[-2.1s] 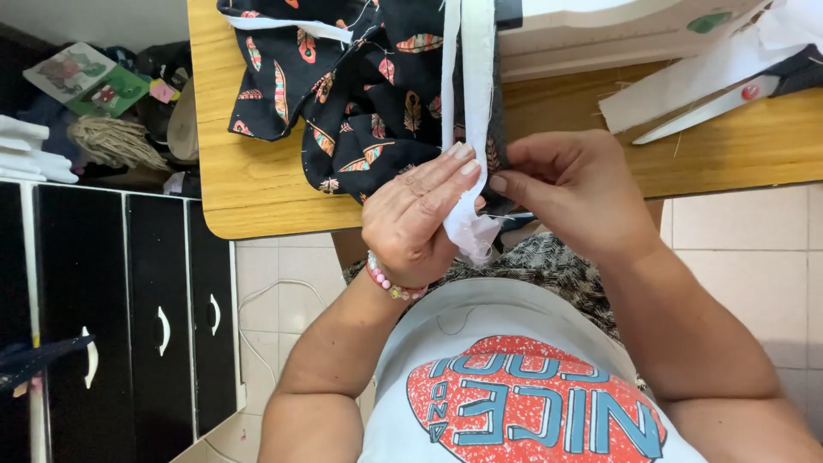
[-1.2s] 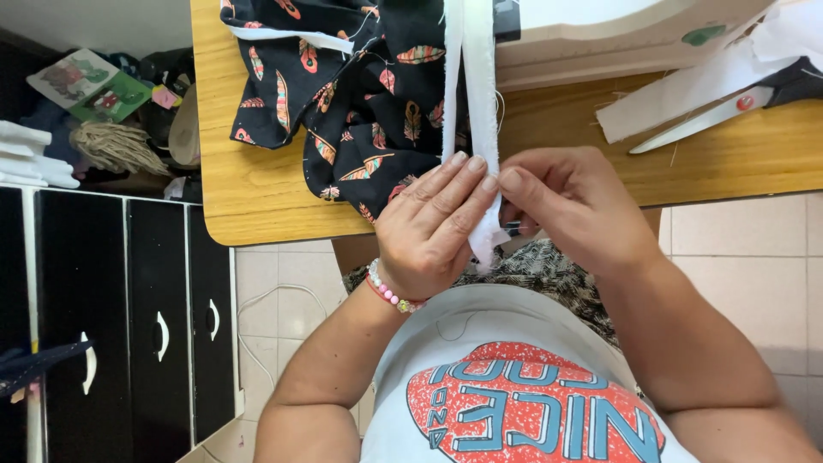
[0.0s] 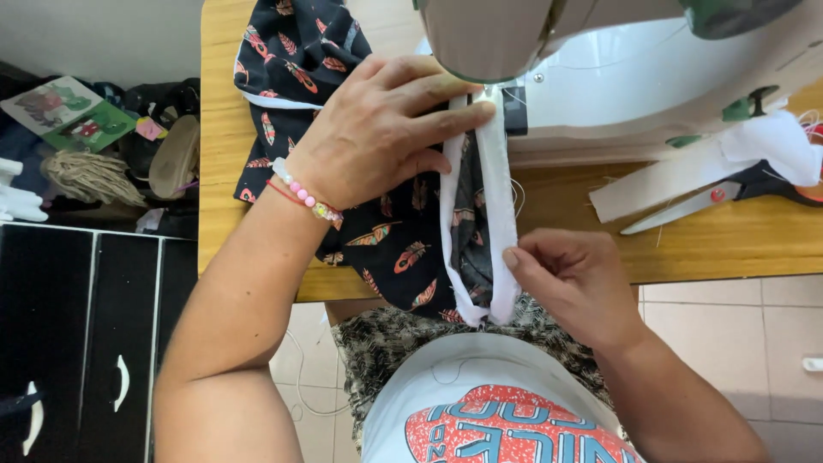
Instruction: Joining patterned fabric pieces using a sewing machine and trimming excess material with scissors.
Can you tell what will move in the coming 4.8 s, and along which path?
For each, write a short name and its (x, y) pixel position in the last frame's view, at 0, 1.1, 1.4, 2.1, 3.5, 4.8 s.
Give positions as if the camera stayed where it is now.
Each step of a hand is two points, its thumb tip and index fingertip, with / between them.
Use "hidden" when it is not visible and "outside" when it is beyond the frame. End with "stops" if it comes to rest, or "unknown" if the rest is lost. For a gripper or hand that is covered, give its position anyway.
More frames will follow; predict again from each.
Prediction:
black feather-print garment with white binding: (409, 206) (400, 186) (403, 188) (406, 188) (408, 186) (405, 180)
left hand: (463, 162)/(487, 111) (425, 46)/(446, 35) (432, 27)/(440, 34) (454, 30)/(446, 42) (430, 26)/(436, 25) (429, 15)/(413, 23)
right hand: (507, 251)/(526, 286) (503, 248)/(529, 283) (503, 249)/(522, 281) (508, 241)/(522, 273) (509, 222)/(526, 259) (501, 194)/(497, 226)

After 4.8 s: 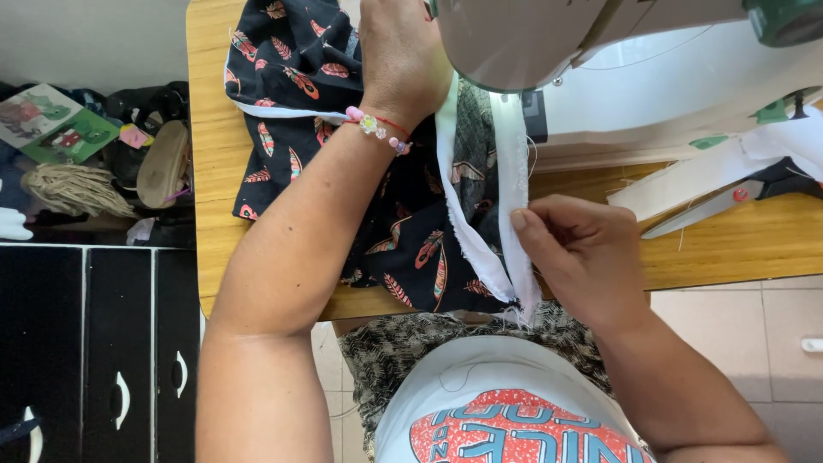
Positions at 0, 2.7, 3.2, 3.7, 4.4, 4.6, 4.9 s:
black feather-print garment with white binding: (414, 193) (405, 169) (407, 169) (423, 196) (405, 223) (407, 225) (413, 237)
right hand: (519, 207)/(515, 240) (519, 157)/(502, 182) (520, 152)/(499, 178) (515, 239)/(521, 251) (544, 264)/(537, 252) (565, 289)/(561, 267) (601, 318)/(575, 293)

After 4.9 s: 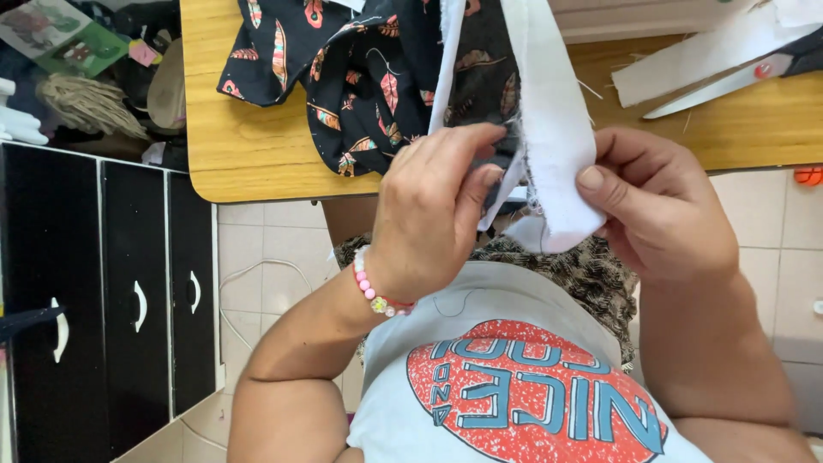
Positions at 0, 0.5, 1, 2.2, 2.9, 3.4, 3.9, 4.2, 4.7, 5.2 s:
left hand: (492, 167)/(498, 143) (506, 185)/(500, 172) (502, 203)/(498, 163) (500, 177)/(512, 147) (445, 189)/(479, 144) (462, 184)/(507, 148) (462, 191)/(497, 164) (479, 208)/(492, 175) (480, 214)/(490, 185) (480, 219)/(497, 185)
right hand: (583, 178)/(561, 162) (512, 199)/(509, 175) (511, 206)/(500, 171) (505, 193)/(511, 219) (536, 153)/(537, 142) (515, 159)/(523, 156) (509, 190)/(507, 185) (503, 194)/(505, 199) (496, 201)/(495, 191) (509, 199)/(497, 199)

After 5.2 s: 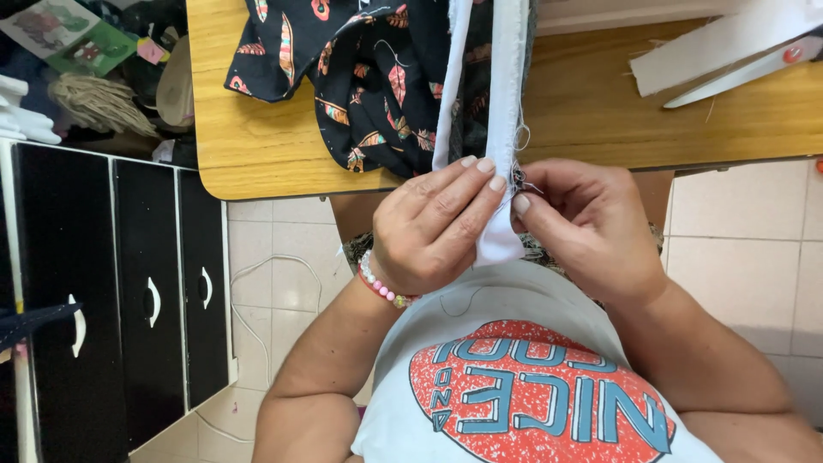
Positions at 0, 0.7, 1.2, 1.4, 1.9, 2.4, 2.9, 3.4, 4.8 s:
black feather-print garment with white binding: (399, 75) (399, 55) outside (452, 77) (443, 67) (443, 75) (452, 75) (451, 84) (407, 28)
left hand: (488, 219)/(504, 183) (514, 214)/(523, 182) (472, 81)/outside (493, 36)/outside (494, 33)/outside outside outside outside outside
right hand: (517, 196)/(504, 196) (545, 139)/(527, 116) (548, 149)/(524, 128) (568, 146)/(531, 125) (512, 147)/(500, 139) (508, 129)/(480, 130) (510, 132)/(490, 128) (513, 136)/(489, 133) (512, 122)/(498, 113)

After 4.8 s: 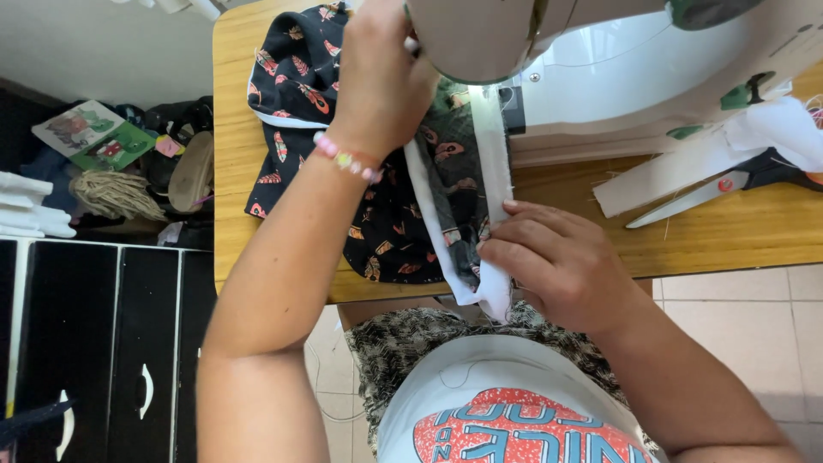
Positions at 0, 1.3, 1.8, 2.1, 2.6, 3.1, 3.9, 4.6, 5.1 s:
left hand: (411, 50)/(416, 53) (452, 46)/(453, 40) (442, 41)/(444, 43) (439, 38)/(441, 47) (454, 29)/(454, 15) (455, 30)/(452, 17) (429, 30)/(448, 5) (458, 143)/(464, 110) (420, 55)/(435, 32)
right hand: (498, 258)/(486, 246) (509, 262)/(489, 242) (501, 264)/(487, 238) (504, 252)/(484, 232) (492, 247)/(482, 226) (486, 246)/(480, 220) (500, 218)/(476, 210) (473, 234)/(467, 216) (473, 225)/(468, 216)

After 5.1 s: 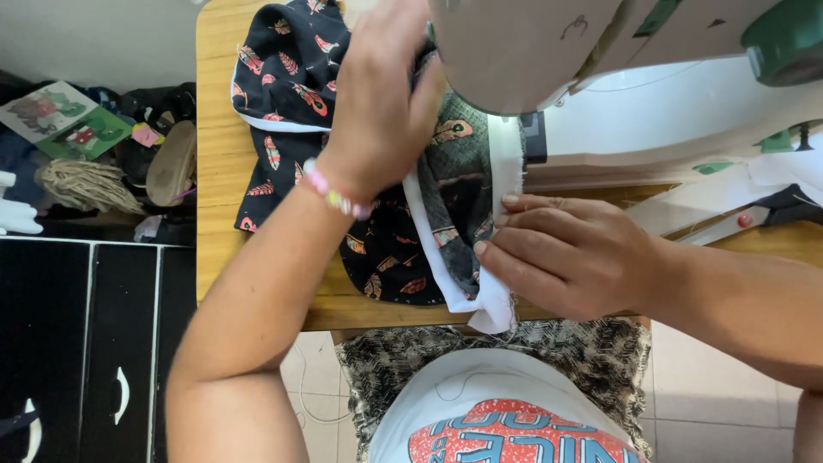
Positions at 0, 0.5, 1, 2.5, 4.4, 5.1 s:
black feather-print garment with white binding: (405, 199) (400, 192) (401, 192) (397, 177) (395, 172) (421, 236)
left hand: (437, 67)/(455, 42) (447, 48)/(468, 33) (457, 52)/(464, 41) (462, 14)/outside (431, 1)/(425, 17) (483, 173)/(499, 129)
right hand: (490, 260)/(485, 250) (491, 252)/(490, 247) (492, 244)/(487, 238) (501, 228)/(489, 217) (509, 206)/(483, 191) (508, 193)/(499, 192)

